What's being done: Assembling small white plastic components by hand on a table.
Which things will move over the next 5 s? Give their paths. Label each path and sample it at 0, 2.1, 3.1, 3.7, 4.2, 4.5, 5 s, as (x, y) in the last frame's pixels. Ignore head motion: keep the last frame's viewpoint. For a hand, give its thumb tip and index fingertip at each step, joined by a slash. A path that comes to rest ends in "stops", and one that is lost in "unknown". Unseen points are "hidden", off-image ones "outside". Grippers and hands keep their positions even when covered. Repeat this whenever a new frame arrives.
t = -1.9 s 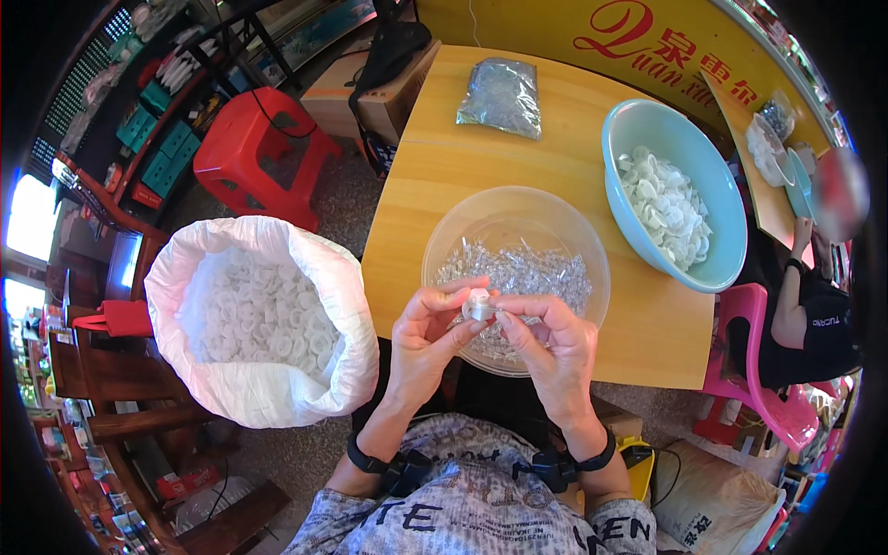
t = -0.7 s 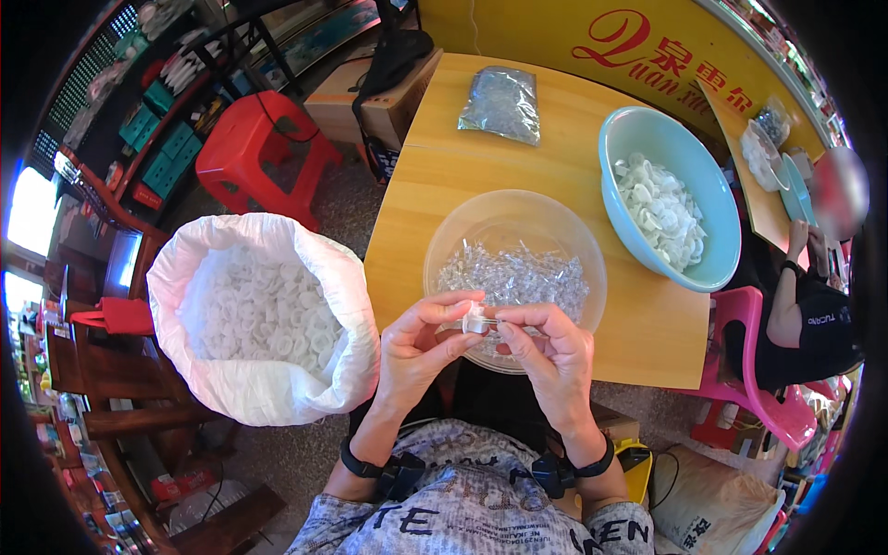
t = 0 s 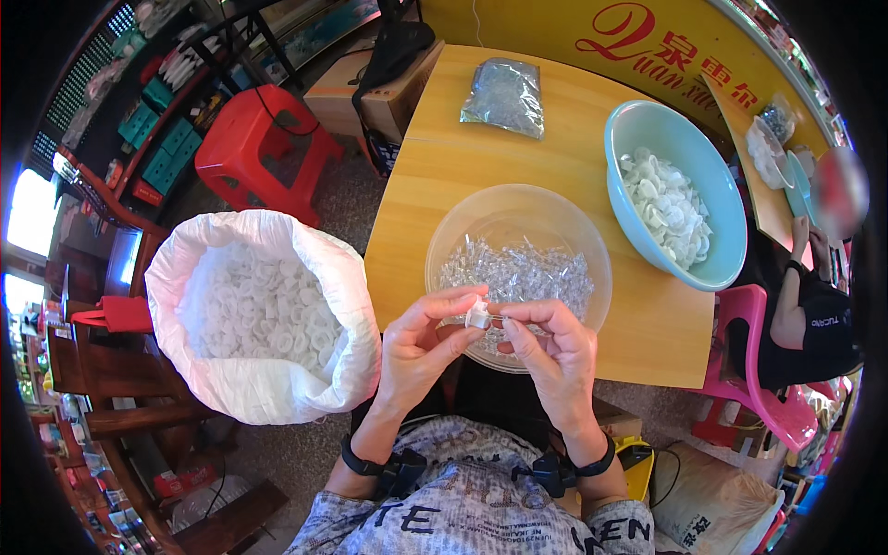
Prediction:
small white plastic cap: hidden hidden hidden hidden (270, 307) (416, 352) (474, 346)
left hand: (473, 335)/(473, 303) (488, 348)/(484, 320) (273, 314)/(265, 293) (310, 323)/(310, 300) (271, 321)/(267, 295) (410, 364)/(422, 340) (474, 355)/(480, 342)
right hand: (509, 327)/(509, 315) (515, 330)/(515, 321) (674, 185)/(683, 177) (551, 312)/(552, 297) (532, 323)/(527, 311) (538, 330)/(527, 319) (532, 327)/(526, 322)

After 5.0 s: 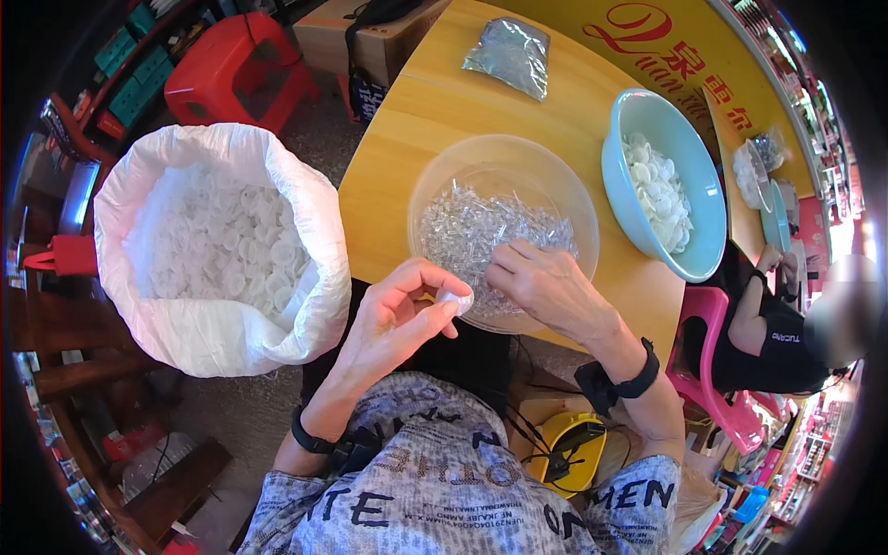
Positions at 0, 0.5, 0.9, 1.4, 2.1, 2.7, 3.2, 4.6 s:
small white plastic cap: (458, 300) (480, 269) (480, 273) (481, 290) (483, 249) (474, 230) (476, 234) (475, 240)
small clear bulb with wire leads: hidden (527, 249) (501, 255) (494, 269) (512, 250) (498, 236) (495, 236) (494, 242)
left hand: (458, 310)/(464, 297) (482, 282)/(493, 266) (477, 278)/(489, 269) (472, 273)/(488, 282) (477, 257)/(485, 236) (473, 248)/(461, 231) (477, 253)/(461, 239) (478, 260)/(456, 250)
right hand: (511, 289)/(506, 282) (541, 249)/(533, 253) (519, 253)/(508, 253) (509, 277)/(505, 264) (520, 264)/(521, 257) (511, 247)/(510, 240) stops

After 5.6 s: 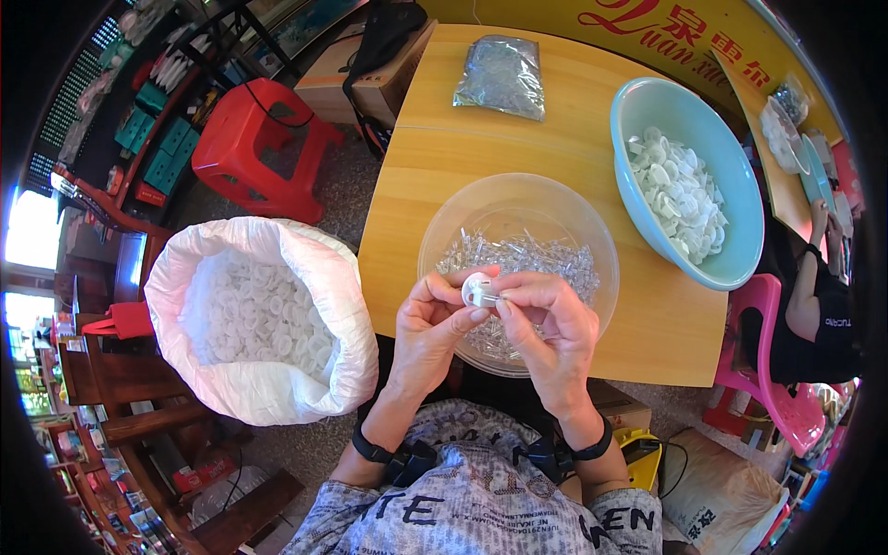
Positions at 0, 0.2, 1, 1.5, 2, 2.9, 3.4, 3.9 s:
left hand: (481, 312)/(459, 304) (479, 313)/(458, 303) (479, 311)/(456, 304) (478, 309)/(459, 304) (478, 312)/(461, 305) (481, 316)/(460, 279) stops

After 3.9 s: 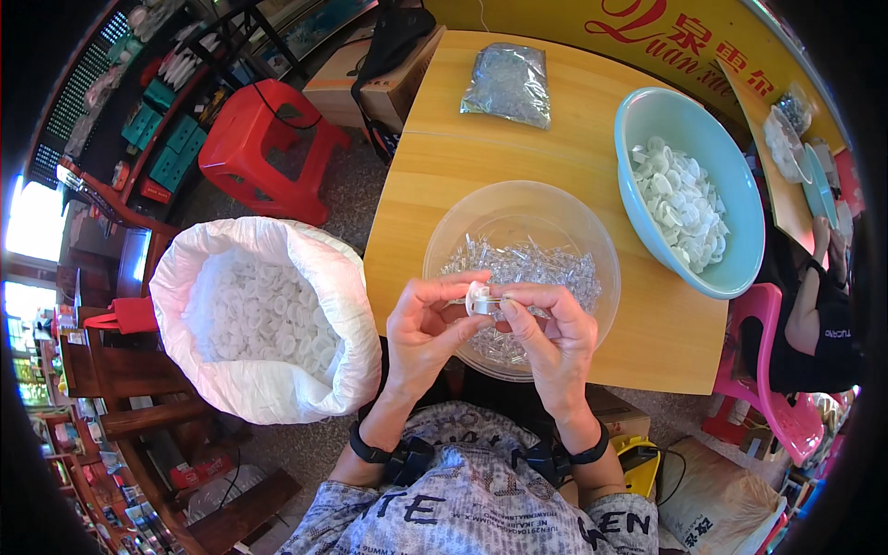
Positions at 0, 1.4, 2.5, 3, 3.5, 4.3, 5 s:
small white plastic cap: (479, 298) (721, 214) hidden hidden hidden hidden hidden
small white plastic cap: hidden hidden hidden (376, 335) (469, 318) (466, 312) (474, 306)
small clear bulb with wire leads: hidden hidden hidden hidden (503, 307) (518, 289) (508, 308)
left hand: (483, 324)/(461, 289) (331, 306)/(310, 277) (330, 321)/(323, 303) (390, 349)/(374, 323) (495, 323)/(497, 307) (488, 306)/(496, 300) (490, 302)/(495, 309)
right hand: (509, 311)/(508, 298) (733, 223)/(733, 214) (486, 304)/(488, 298) (514, 306)/(517, 303) (512, 311)/(513, 310) (528, 294)/(526, 280) (512, 324)/(515, 306)

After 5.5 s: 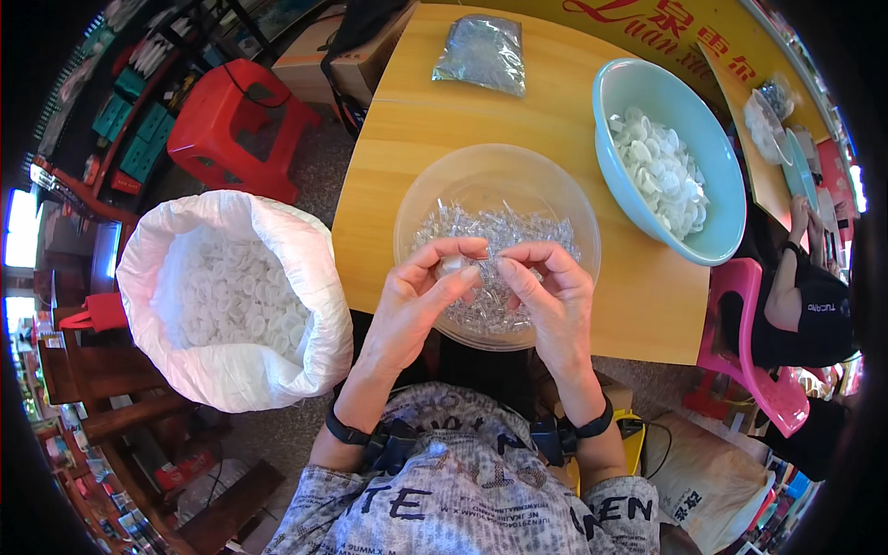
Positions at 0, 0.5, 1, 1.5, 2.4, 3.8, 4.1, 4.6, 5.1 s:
small clear bulb with wire leads: (495, 258) (481, 272) (469, 277) stops
left hand: (470, 271)/(473, 256) (479, 281)/(473, 245) (467, 287)/(466, 231) (462, 287)/(463, 226) (468, 287)/(465, 239) stops
right hand: (505, 268)/(505, 259) (490, 283)/(494, 270) (479, 291)/(482, 277) (480, 287)/(477, 273) (484, 286)/(483, 272) (494, 285)/(495, 276) stops

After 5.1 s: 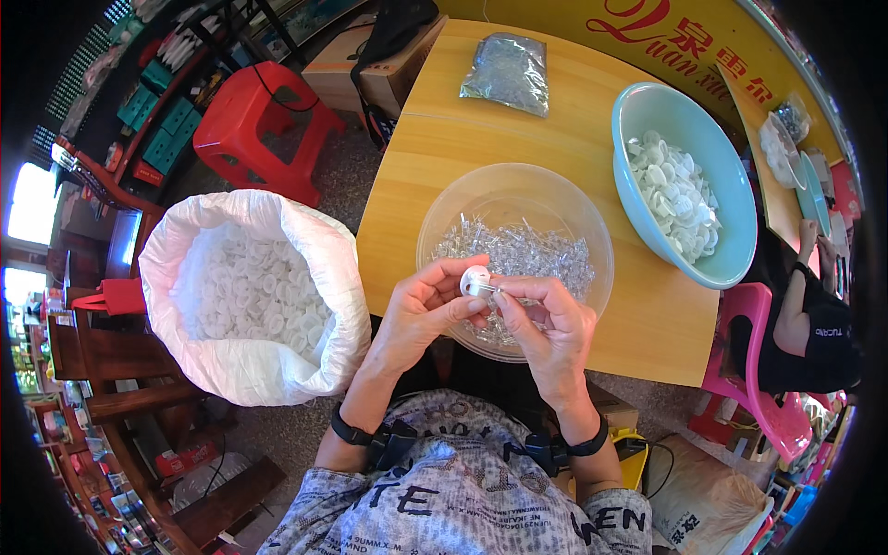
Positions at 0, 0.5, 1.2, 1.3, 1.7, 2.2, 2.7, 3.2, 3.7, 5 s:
small white plastic cap: (476, 282) (478, 287) (489, 296) (493, 297) (698, 231) hidden hidden hidden hidden hidden
small white plastic cap: hidden hidden hidden hidden hidden hidden hidden hidden (267, 273) (471, 291)
small clear bulb with wire leads: hidden hidden hidden hidden hidden hidden hidden (506, 282) (525, 276) (489, 293)
left hand: (480, 302)/(483, 259) (481, 306)/(481, 261) (490, 319)/(491, 264) (497, 319)/(496, 265) (338, 304)/(294, 251) (324, 295)/(314, 264) (332, 304)/(323, 284) (331, 275)/(326, 266) (270, 286)/(259, 267) (473, 306)/(471, 273)

